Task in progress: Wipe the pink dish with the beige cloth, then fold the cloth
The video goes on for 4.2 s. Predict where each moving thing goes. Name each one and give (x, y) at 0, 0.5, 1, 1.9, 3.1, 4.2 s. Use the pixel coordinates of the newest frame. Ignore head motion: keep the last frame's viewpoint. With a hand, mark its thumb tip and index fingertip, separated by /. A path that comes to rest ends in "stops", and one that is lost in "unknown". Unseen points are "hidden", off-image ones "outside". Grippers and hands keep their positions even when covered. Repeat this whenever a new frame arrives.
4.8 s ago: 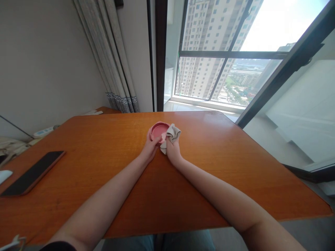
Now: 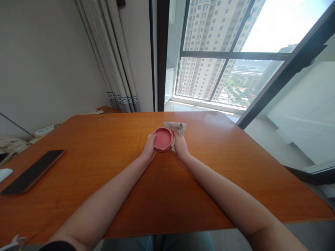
beige cloth: (176, 130) (175, 135) stops
left hand: (156, 132)/(157, 132) (154, 133)/(154, 133) (151, 134)/(150, 132) (151, 134)/(150, 133) (151, 132)/(152, 129) (153, 133)/(152, 129)

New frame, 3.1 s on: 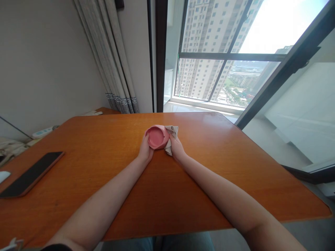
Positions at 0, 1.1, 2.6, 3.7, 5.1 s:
pink dish: (157, 137) (158, 137) (155, 134) (207, 131) (209, 131)
beige cloth: (172, 136) (171, 136) (164, 154) (165, 147) (156, 137)
left hand: (150, 133)/(151, 131) (152, 134)/(151, 130) (147, 133)/(151, 130) (175, 162)/(176, 153) (149, 135)/(151, 136)
right hand: (170, 133)/(168, 130) (170, 132)/(167, 129) (162, 141)/(161, 135) (215, 130)/(214, 127) (160, 146)/(157, 142)

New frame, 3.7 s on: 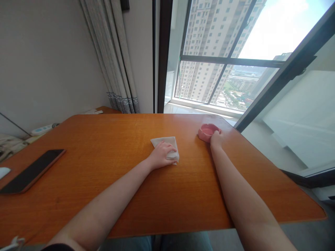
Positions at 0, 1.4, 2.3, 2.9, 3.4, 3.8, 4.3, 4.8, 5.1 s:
beige cloth: (166, 147) (158, 137) (165, 140) (163, 143) (163, 143) (163, 143) (162, 142) stops
left hand: (177, 162)/(178, 154) (152, 136)/(153, 136) (164, 149)/(165, 147) (143, 141)/(138, 142) (147, 145)/(141, 149) (144, 141)/(143, 140) (141, 141)/(141, 136) (146, 141)/(148, 137) (144, 139)/(141, 136)
right hand: (216, 132)/(214, 129) (163, 146)/(159, 142) (166, 148)/(166, 141) (171, 147)/(170, 143) (171, 146)/(170, 143) (170, 144)/(170, 144) (169, 145)/(168, 142) (171, 145)/(170, 142) (172, 146)/(171, 142)

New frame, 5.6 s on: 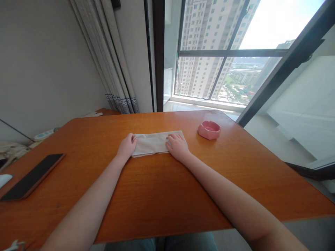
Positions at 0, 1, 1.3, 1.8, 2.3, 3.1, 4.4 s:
beige cloth: (158, 144) (159, 141) (144, 138) (149, 142) (151, 143) (210, 153) (228, 153)
left hand: (137, 139)/(135, 139) (142, 144)/(138, 145) (123, 134)/(120, 134) (152, 150)/(158, 146) (153, 142)/(155, 140) (147, 144)/(146, 138) (159, 158)/(164, 156)
right hand: (167, 143)/(166, 140) (165, 145)/(174, 136) (165, 144)/(166, 139) (159, 154)/(157, 145) (164, 144)/(160, 135) (223, 167)/(220, 164) (159, 153)/(154, 150)

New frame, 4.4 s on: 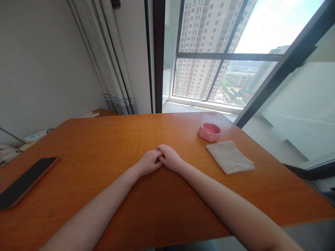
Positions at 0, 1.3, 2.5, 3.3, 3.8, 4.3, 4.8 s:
pink dish: (210, 132) (209, 131) (120, 132) (102, 138) stops
beige cloth: (229, 157) (229, 157) (229, 157) (214, 160) (171, 171) (135, 178) (86, 180)
left hand: (160, 162)/(165, 159) (164, 156)/(166, 156) (129, 140)/(124, 137) (121, 139)/(118, 132) (166, 165)/(172, 154) (137, 181)/(141, 163) (87, 178)/(96, 165)
right hand: (161, 156)/(155, 153) (207, 137)/(211, 135) (173, 144)/(171, 137) (199, 150)/(199, 149) (178, 138)/(177, 136) (178, 143)/(175, 140) (177, 145)/(172, 144)

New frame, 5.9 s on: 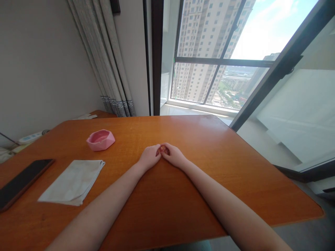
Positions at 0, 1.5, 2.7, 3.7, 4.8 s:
pink dish: (100, 140) (157, 146) (157, 147) (155, 146) (154, 143)
beige cloth: (74, 181) (74, 181) hidden (164, 148) (168, 145)
right hand: (162, 153)/(159, 149) (171, 144)/(168, 145) (179, 136)/(170, 139) (161, 158)/(159, 151) (166, 151)/(162, 150)

